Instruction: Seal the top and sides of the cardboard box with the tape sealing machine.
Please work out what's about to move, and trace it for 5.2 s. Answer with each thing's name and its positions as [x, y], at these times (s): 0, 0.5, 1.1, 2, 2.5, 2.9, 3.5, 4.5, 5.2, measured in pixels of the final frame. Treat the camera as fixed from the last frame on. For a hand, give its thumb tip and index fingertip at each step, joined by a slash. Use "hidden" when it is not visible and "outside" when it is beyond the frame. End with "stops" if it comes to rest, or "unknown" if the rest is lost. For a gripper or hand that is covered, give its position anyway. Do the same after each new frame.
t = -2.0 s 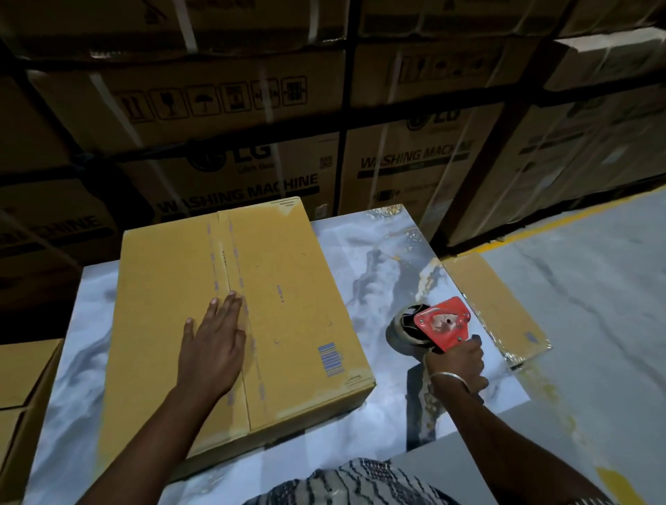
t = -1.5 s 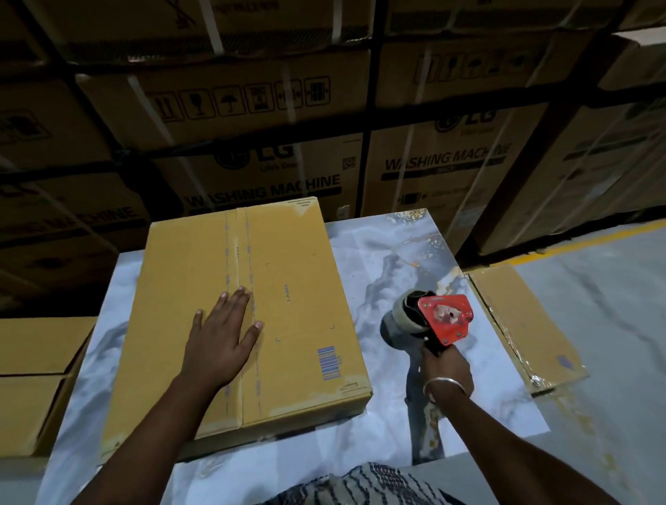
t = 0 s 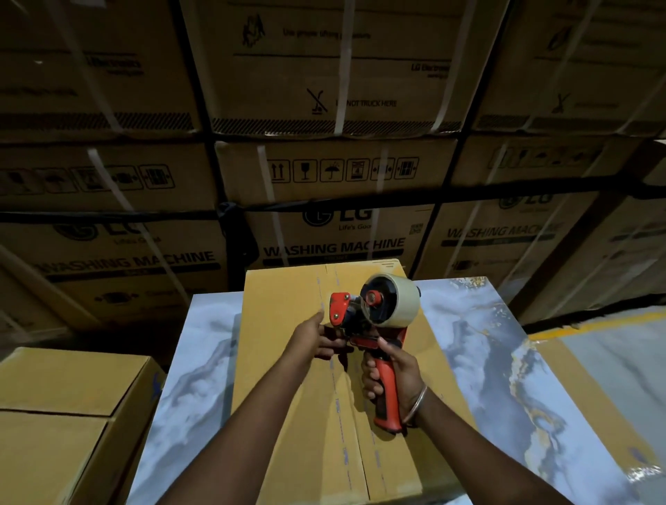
red handheld tape dispenser: [379, 328] [380, 327] [380, 327] [366, 315] [360, 286] [356, 285] [349, 278] [346, 281] [351, 322]
left hand: [323, 312]/[334, 332] [333, 309]/[335, 328] [327, 316]/[335, 327] [317, 307]/[318, 309] [327, 274]/[329, 274] [322, 249]/[323, 253] [316, 251]/[320, 257] [323, 266]/[321, 272] [333, 296]/[341, 278]
right hand: [370, 346]/[368, 369] [372, 346]/[369, 369] [373, 346]/[370, 369] [358, 334]/[360, 363] [347, 304]/[352, 329] [341, 302]/[347, 328] [334, 294]/[340, 316] [333, 288]/[341, 319] [337, 334]/[349, 371]

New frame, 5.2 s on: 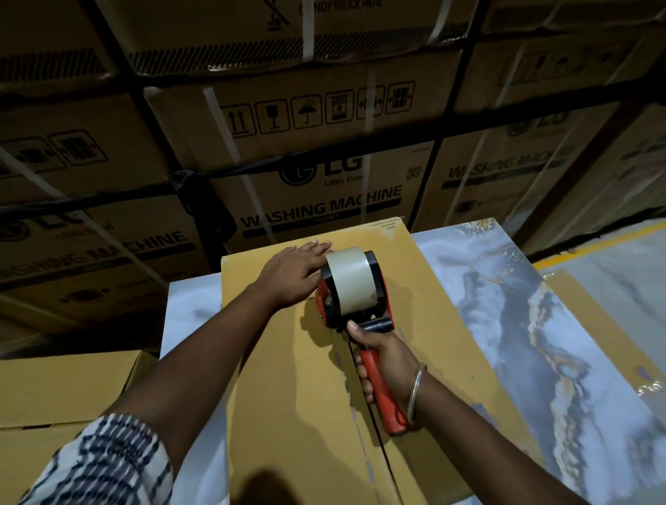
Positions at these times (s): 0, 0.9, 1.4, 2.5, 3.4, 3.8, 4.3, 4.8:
yellow-brown cardboard box: [343, 354] [342, 339] [337, 320] [333, 300] [335, 301] [341, 302] [354, 304] [361, 304]
red handheld tape dispenser: [358, 308] [370, 352] [361, 318] [381, 343] [427, 426] [434, 446] [445, 463] [447, 464]
left hand: [330, 271]/[336, 247] [332, 272]/[330, 241] [340, 282]/[338, 249] [351, 299]/[349, 270] [386, 349]/[395, 313] [394, 359]/[400, 317] [409, 380]/[412, 372] [414, 389]/[402, 382]
right hand: [342, 327]/[363, 368] [359, 378]/[382, 417] [350, 338]/[373, 375] [370, 362]/[399, 400] [421, 468]/[430, 479] [431, 494]/[432, 488] outside/[439, 491] outside/[442, 502]

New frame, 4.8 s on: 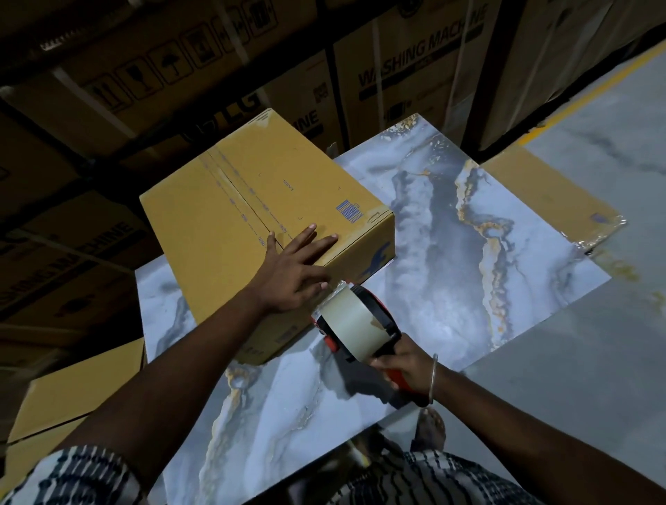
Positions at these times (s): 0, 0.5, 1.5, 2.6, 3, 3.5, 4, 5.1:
red handheld tape dispenser: [360, 330] [354, 323] [357, 320] [352, 316] [366, 332] [346, 318] [384, 308] [415, 279]
left hand: [327, 282]/[324, 282] [325, 283]/[321, 283] [325, 285]/[325, 283] [324, 284]/[329, 277] [317, 281]/[324, 283] [328, 288]/[328, 282] [316, 283]/[325, 282] [347, 272]/[296, 233]
right hand: [365, 362]/[364, 359] [357, 352]/[356, 344] [361, 349]/[358, 339] [358, 346]/[353, 329] [376, 362]/[365, 334] [354, 343]/[366, 344] [385, 337]/[393, 337] [411, 308]/[415, 322]

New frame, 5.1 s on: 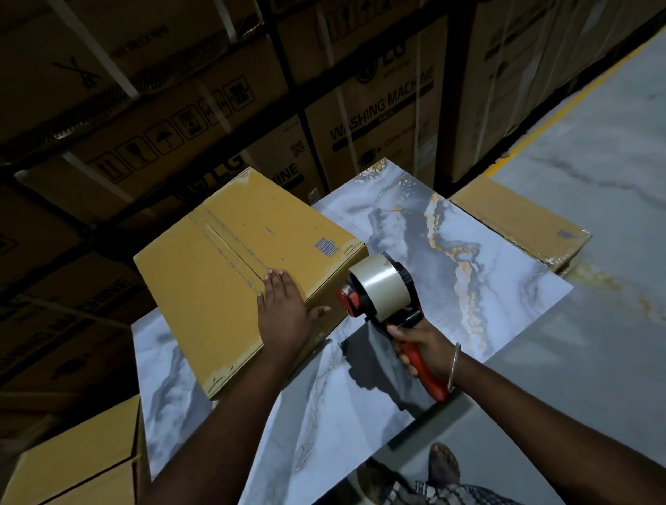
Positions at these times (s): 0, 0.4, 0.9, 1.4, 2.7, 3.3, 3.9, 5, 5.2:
yellow-brown cardboard box: [248, 273] [277, 279] [303, 297] [312, 295] [305, 274] stops
red handheld tape dispenser: [387, 304] [353, 276] [316, 276] [316, 277] [187, 336] [169, 334] [177, 333] stops
left hand: [329, 304]/[281, 273] [324, 356]/[302, 311] [329, 385]/[273, 378] [322, 360]/[285, 380] [158, 349]/[178, 352] [167, 346]/[163, 349] [150, 320]/[153, 324] [159, 315]/[154, 320] [163, 311]/[166, 316]
right hand: [385, 330]/[393, 344] [352, 312]/[361, 325] [311, 310]/[322, 327] [311, 307]/[322, 328] [161, 377]/[210, 385] [177, 348]/[209, 368] [179, 351]/[214, 367] [177, 347]/[215, 366] [180, 346]/[215, 366]

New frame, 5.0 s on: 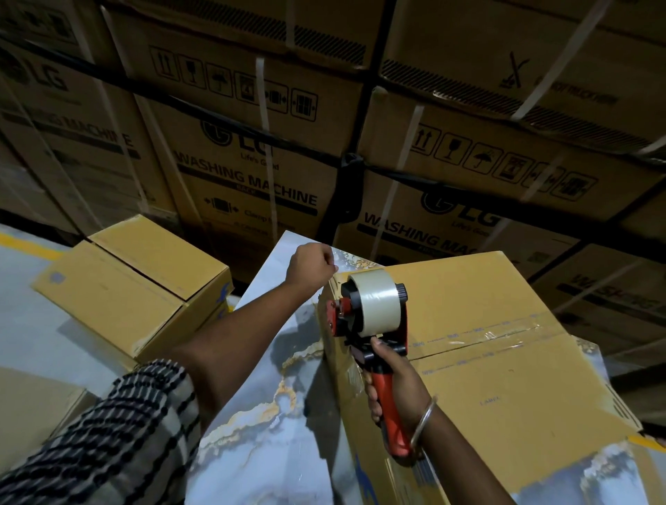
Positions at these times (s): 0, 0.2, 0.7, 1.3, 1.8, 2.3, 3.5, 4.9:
yellow-brown cardboard box: [466, 375] [466, 375] [466, 375] [466, 375] [453, 373] [468, 364] [459, 362] [466, 337]
red handheld tape dispenser: [373, 329] [372, 329] [370, 322] [381, 384] [387, 381] [401, 354] [419, 422] [446, 437]
left hand: [336, 268]/[329, 267] [341, 268]/[335, 272] [332, 275]/[327, 278] [339, 268]/[335, 287] [328, 265]/[343, 283] [350, 262]/[347, 255] [386, 347]/[397, 320] [409, 385]/[407, 370]
right hand: [367, 343]/[368, 386] [368, 343]/[369, 386] [363, 338]/[371, 384] [379, 406]/[389, 456] [386, 399]/[388, 448] [400, 370]/[402, 419] [411, 448]/[413, 480] [444, 468]/[431, 481]

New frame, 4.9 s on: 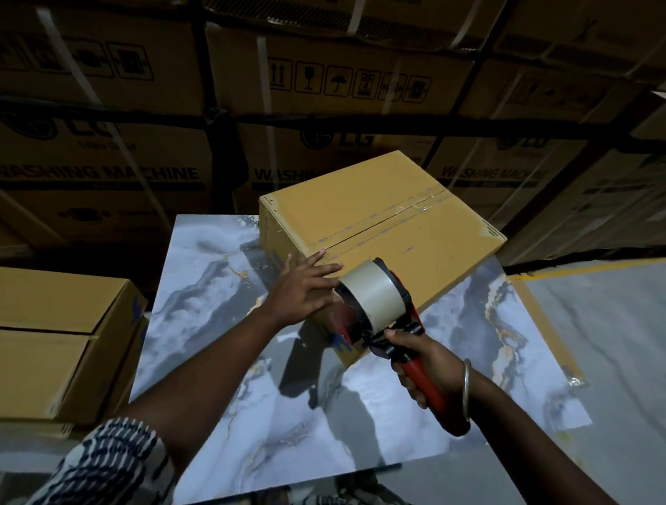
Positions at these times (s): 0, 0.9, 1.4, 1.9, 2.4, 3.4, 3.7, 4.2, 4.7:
red handheld tape dispenser: [379, 317] [387, 335] [391, 347] [396, 371] [406, 390] [430, 406] [418, 396] [420, 387] [446, 382]
left hand: [341, 296]/[338, 288] [334, 290]/[348, 270] [346, 308]/[357, 293] [354, 323]/[373, 304] [356, 322]/[371, 308] [394, 341]/[386, 341] [393, 339]/[390, 342] [388, 340]/[390, 346] [385, 341]/[385, 338]
right hand: [382, 336]/[380, 356] [392, 354]/[398, 378] [396, 371]/[401, 390] [403, 398]/[398, 405] [412, 418]/[394, 414] [438, 437]/[435, 449] [424, 423]/[414, 429] [422, 407]/[417, 422] [443, 402]/[439, 413]

